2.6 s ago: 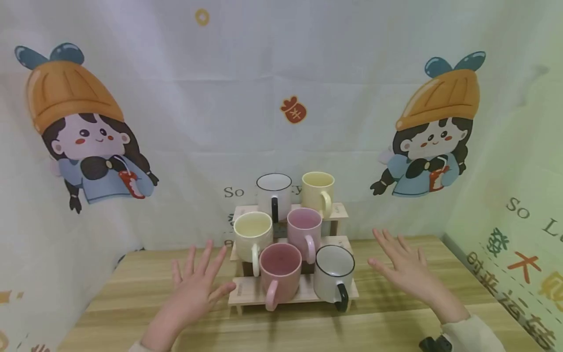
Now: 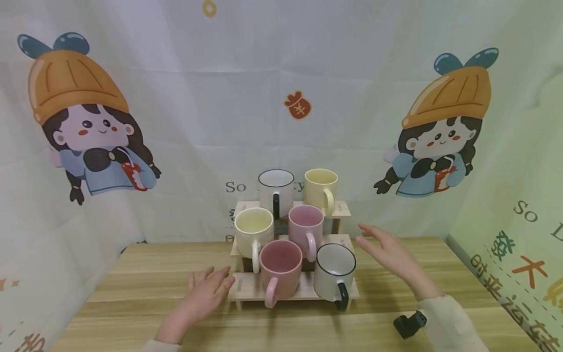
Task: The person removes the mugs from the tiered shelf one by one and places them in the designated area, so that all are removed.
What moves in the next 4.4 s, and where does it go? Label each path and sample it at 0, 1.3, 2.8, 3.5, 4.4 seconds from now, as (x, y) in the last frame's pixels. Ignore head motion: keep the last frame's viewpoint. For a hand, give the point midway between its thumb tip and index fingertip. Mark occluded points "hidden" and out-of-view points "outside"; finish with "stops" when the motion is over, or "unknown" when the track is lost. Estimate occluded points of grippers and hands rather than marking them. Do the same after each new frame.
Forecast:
right hand: (346, 226) (343, 217) (333, 205) (326, 197) (318, 197)

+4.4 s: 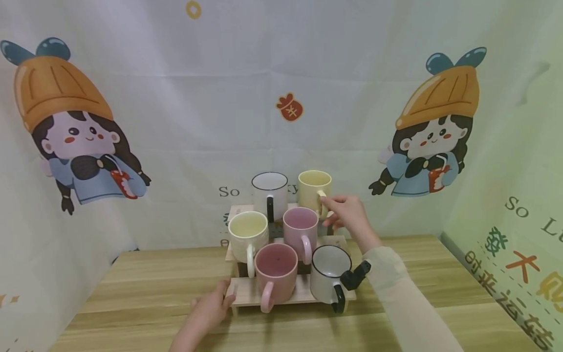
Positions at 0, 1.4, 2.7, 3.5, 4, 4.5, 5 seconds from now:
yellow mug: (314, 191) (315, 191) (324, 190) (341, 193) (354, 195) (365, 198) (371, 203)
right hand: (312, 198) (315, 199) (324, 198) (341, 197) (353, 200) (364, 202) (369, 210)

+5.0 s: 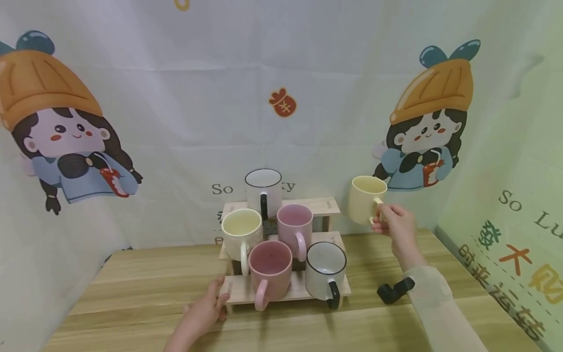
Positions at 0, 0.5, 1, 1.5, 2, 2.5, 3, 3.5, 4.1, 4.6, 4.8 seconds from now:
yellow mug: (366, 199) (364, 210) (363, 219) (363, 228) (360, 233) (360, 240) (357, 245) (358, 244) (358, 246) stops
right hand: (364, 206) (363, 216) (360, 224) (359, 231) (355, 236) (352, 240) (351, 246) (351, 248) (352, 251) (357, 245) (360, 243)

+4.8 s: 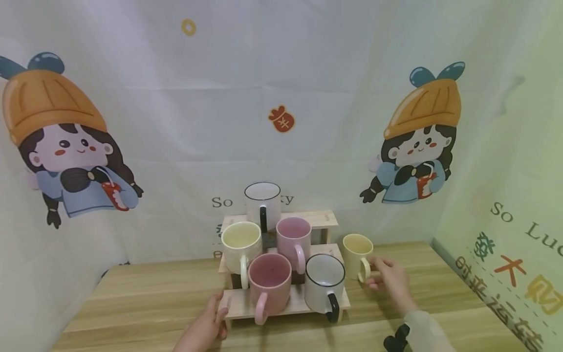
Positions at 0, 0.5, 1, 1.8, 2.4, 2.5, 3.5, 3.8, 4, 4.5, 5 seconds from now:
right hand: (358, 254) (365, 246) (365, 240) (362, 232) (349, 225) (347, 224) (328, 217) (316, 213) (310, 210) (298, 209) (288, 209)

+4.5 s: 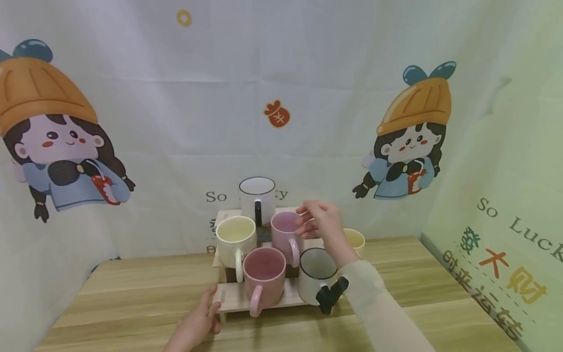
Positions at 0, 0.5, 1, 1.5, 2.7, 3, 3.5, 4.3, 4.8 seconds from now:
right hand: (293, 204) (283, 204) (273, 202) (267, 200) (250, 208) (249, 209) (248, 210) (251, 208) (252, 207)

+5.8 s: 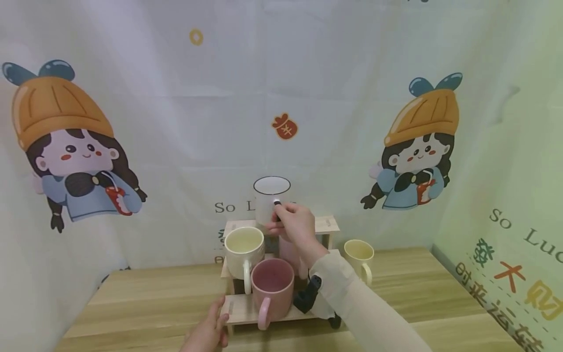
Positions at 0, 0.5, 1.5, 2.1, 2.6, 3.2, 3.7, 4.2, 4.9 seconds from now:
white mug with black rim and handle: (272, 200) (289, 198) (321, 198) (347, 201) (367, 209) (387, 223) (396, 235) (392, 243) (388, 250)
right hand: (269, 211) (286, 208) (318, 208) (342, 212) (362, 219) (380, 231) (388, 240) (385, 247) (382, 251)

